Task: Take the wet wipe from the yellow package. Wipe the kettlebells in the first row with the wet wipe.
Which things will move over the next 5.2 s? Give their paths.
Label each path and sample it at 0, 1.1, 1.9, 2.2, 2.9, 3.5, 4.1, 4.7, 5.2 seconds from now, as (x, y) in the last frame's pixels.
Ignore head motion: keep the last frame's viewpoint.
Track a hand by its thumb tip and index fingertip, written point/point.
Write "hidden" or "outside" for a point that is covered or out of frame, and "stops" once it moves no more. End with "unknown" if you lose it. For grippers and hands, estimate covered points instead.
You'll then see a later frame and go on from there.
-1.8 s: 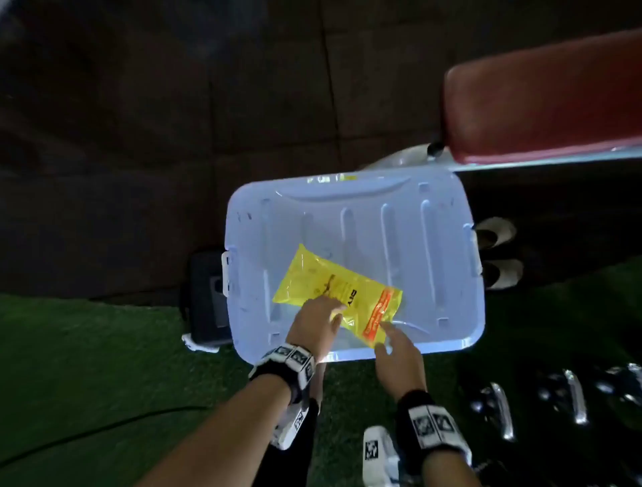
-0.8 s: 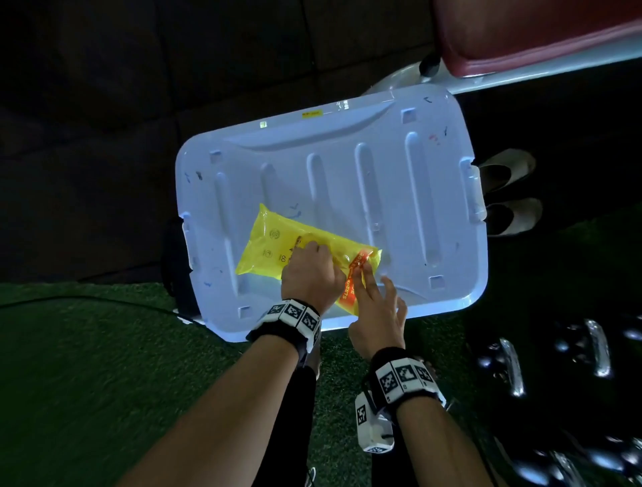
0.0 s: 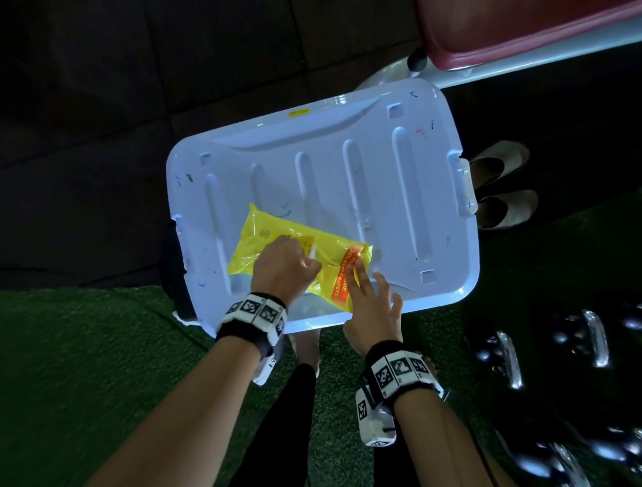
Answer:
white wet wipe: hidden (347, 255) (377, 302) (479, 400) (532, 411) (521, 389) (518, 381) (519, 379) (513, 386)
left hand: (311, 262)/(300, 266) (260, 251)/(253, 258) (335, 297)/(319, 244) (351, 316)/(332, 271) (468, 343)/(467, 318) (500, 356)/(494, 339) (501, 353)/(491, 340) stops
right hand: (358, 319)/(352, 263) (379, 271)/(371, 272) (376, 295)/(380, 291) (473, 392)/(478, 384) (523, 401)/(547, 406) (524, 388)/(527, 392) (520, 380)/(532, 378) (519, 384)/(531, 383) (520, 390)/(527, 391)

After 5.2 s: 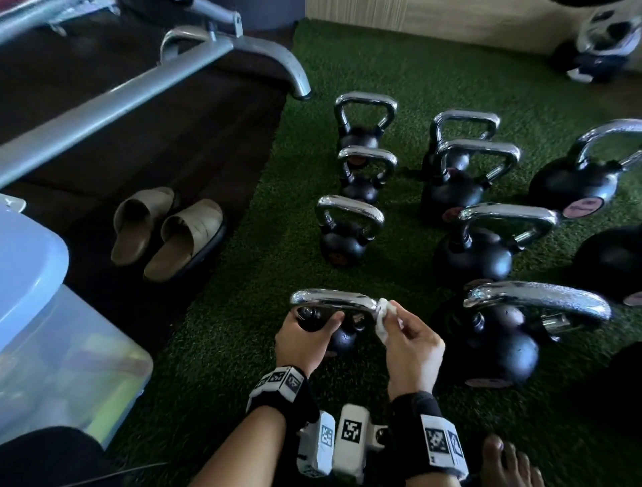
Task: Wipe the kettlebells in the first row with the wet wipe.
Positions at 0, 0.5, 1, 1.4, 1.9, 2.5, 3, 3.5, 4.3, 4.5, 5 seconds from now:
white wet wipe: (383, 318) (376, 339) (338, 359) (309, 279) (314, 287) (294, 304) (310, 291) (327, 283) (329, 329) (328, 352) (316, 346)
left hand: (341, 315)/(316, 314) (326, 340)/(314, 354) (333, 348)/(340, 343) (310, 291)/(302, 267) (318, 298)/(322, 276) (287, 305)/(291, 294) (318, 294)/(309, 288) (330, 284)/(333, 275) (329, 334)/(329, 323) (335, 357)/(335, 343) (325, 349)/(324, 333)
right hand: (390, 311)/(393, 304) (380, 340)/(380, 331) (343, 360)/(353, 352) (338, 334)/(352, 320) (345, 325)/(352, 324) (348, 327)/(354, 324) (349, 364)/(348, 337) (332, 326)/(342, 306) (330, 329)/(342, 310) (328, 336)/(342, 314) (328, 329)/(339, 307)

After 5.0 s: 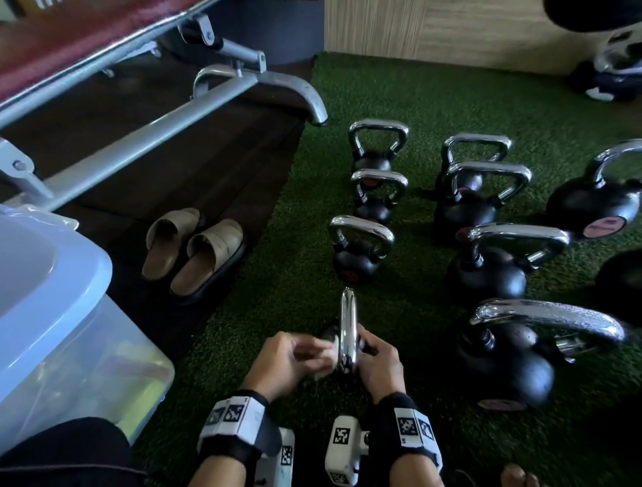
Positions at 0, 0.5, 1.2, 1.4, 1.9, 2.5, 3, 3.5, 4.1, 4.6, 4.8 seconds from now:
white wet wipe: (326, 359) (341, 316) (380, 322) (367, 319) (359, 301) (354, 302) (345, 342) (342, 365) (348, 349) (359, 318) (360, 314)
small black kettlebell with chrome handle: (346, 335) (347, 350) (348, 337) (345, 336) (345, 332) (344, 327) (340, 320) (338, 330) (340, 332) stops
left hand: (334, 363)/(334, 347) (335, 315)/(340, 303) (364, 366)/(339, 315) (358, 368)/(343, 313) (357, 365)/(347, 308) (359, 360)/(346, 312) (339, 353)/(337, 314) (356, 368)/(360, 336) (351, 366)/(357, 338) (349, 366)/(354, 320) (350, 368)/(357, 317)
right hand: (339, 344)/(349, 323) (347, 327)/(350, 302) (387, 317)/(387, 310) (375, 315)/(376, 307) (363, 293)/(363, 288) (354, 300)/(353, 291) (350, 337)/(350, 326) (342, 353)/(336, 343) (339, 357)/(333, 340) (350, 324)/(354, 318) (348, 327)/(360, 323)

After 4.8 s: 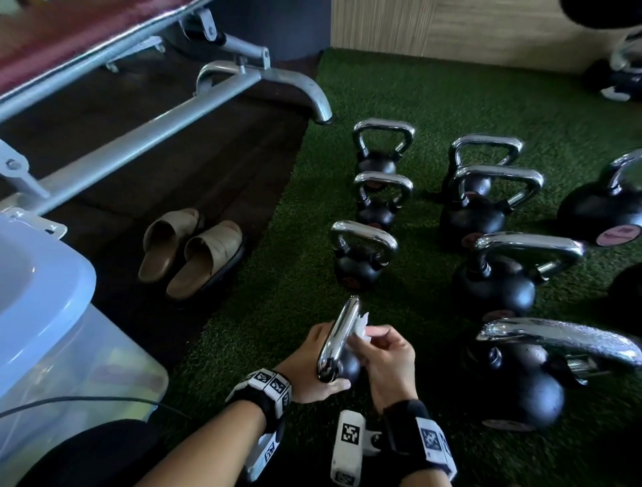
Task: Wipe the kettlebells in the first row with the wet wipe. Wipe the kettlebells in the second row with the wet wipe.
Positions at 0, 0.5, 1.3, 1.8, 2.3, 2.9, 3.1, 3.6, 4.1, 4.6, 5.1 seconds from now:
white wet wipe: (360, 326) (363, 325) (368, 308) (375, 318) (375, 346) (381, 247) (395, 226) (413, 214) (419, 228) (386, 223) (373, 233)
small black kettlebell with chrome handle: (340, 346) (342, 344) (340, 347) (337, 349) (325, 355) (326, 349) (326, 349) (326, 349) (326, 349) hidden hidden
left hand: (349, 382)/(356, 329) (350, 381)/(351, 327) (335, 312)/(335, 324) (316, 361)/(336, 329) (299, 338)/(334, 315) (310, 285)/(329, 269) (318, 269)/(329, 258) (307, 244)/(313, 240) (335, 274)/(334, 250) (351, 269)/(350, 253) (358, 269)/(355, 253)
right hand: (347, 339)/(360, 335) (360, 316)/(371, 322) (373, 317)/(358, 292) (364, 327)/(358, 309) (353, 360)/(354, 337) (384, 259)/(361, 248) (393, 232)/(377, 220) (410, 216)/(403, 206) (417, 236)/(405, 220) (385, 232)/(381, 209) (377, 232)/(375, 216)

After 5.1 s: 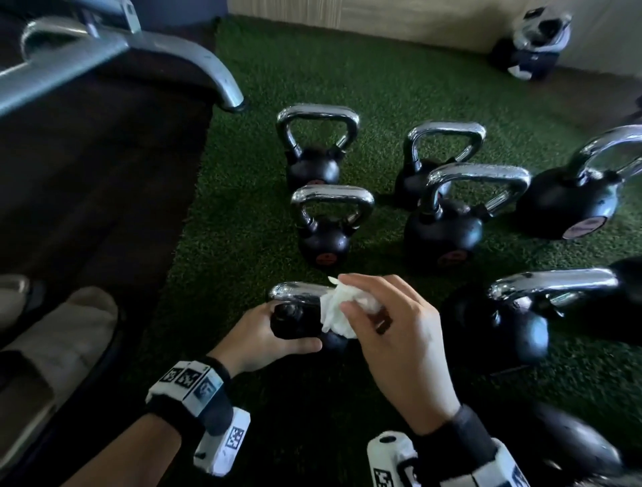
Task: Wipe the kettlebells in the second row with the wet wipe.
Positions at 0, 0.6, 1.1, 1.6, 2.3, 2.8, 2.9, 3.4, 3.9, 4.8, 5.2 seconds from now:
white wet wipe: (343, 307) (359, 308) (368, 332) (364, 286) (331, 284) (296, 283) (273, 275) (262, 304) (306, 274) (311, 273) (294, 333)
small black kettlebell with chrome handle: (306, 315) (311, 319) (317, 318) (330, 327) (337, 322) (323, 320) (322, 318) (323, 317) (318, 315) (316, 319) (321, 313)
left hand: (320, 346)/(309, 312) (322, 346)/(305, 312) (320, 343)/(299, 309) (296, 300)/(314, 299) (309, 292)/(331, 265) (279, 293)/(285, 271) (259, 289)/(262, 266) (277, 317)/(272, 329) (307, 276)/(313, 285) (305, 282)/(309, 271) (294, 341)/(291, 337)
right hand: (349, 303)/(342, 278) (378, 296)/(365, 282) (369, 330)/(365, 308) (379, 291)/(389, 287) (347, 345)/(353, 313) (335, 332)/(342, 322) (335, 332)/(341, 323) (336, 332)/(341, 325) (329, 334)/(327, 312) (311, 326)/(319, 297) (310, 325)/(318, 297)

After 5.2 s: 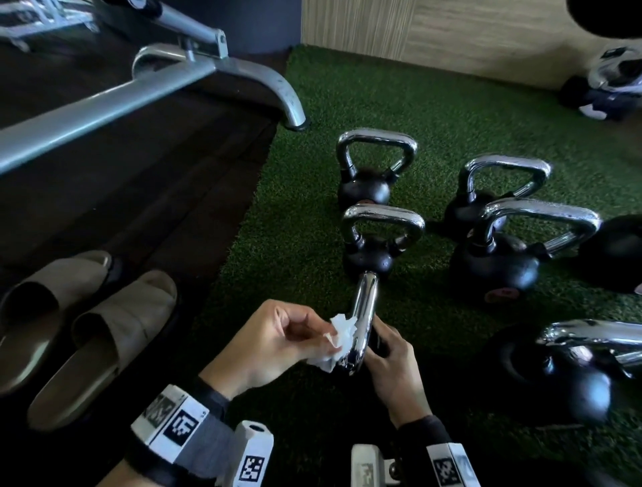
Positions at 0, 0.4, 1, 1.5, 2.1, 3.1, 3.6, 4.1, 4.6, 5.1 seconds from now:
white wet wipe: (336, 341) (331, 360) (329, 290) (395, 285) (375, 277) (335, 332) (341, 340) (346, 320) (355, 308) (339, 299)
small black kettlebell with chrome handle: (359, 328) (356, 330) (354, 337) (354, 337) (355, 325) (338, 297) (341, 307) (341, 311) (343, 318) (350, 325)
left hand: (335, 349)/(333, 344) (330, 369)/(334, 363) (321, 294)/(321, 292) (329, 312)/(341, 276) (379, 365)/(359, 301) (367, 325)/(360, 327) (349, 351)/(355, 329) (354, 357)/(354, 312) (359, 365)/(355, 301) (361, 371)/(357, 300)
right hand: (348, 338)/(358, 312) (349, 340)/(360, 313) (348, 319)/(354, 283) (395, 292)/(399, 284) (373, 286)/(375, 273) (336, 319)/(337, 312) (337, 317)/(328, 309) (347, 310)/(342, 303) (346, 308)/(360, 305) (372, 294)/(377, 297)

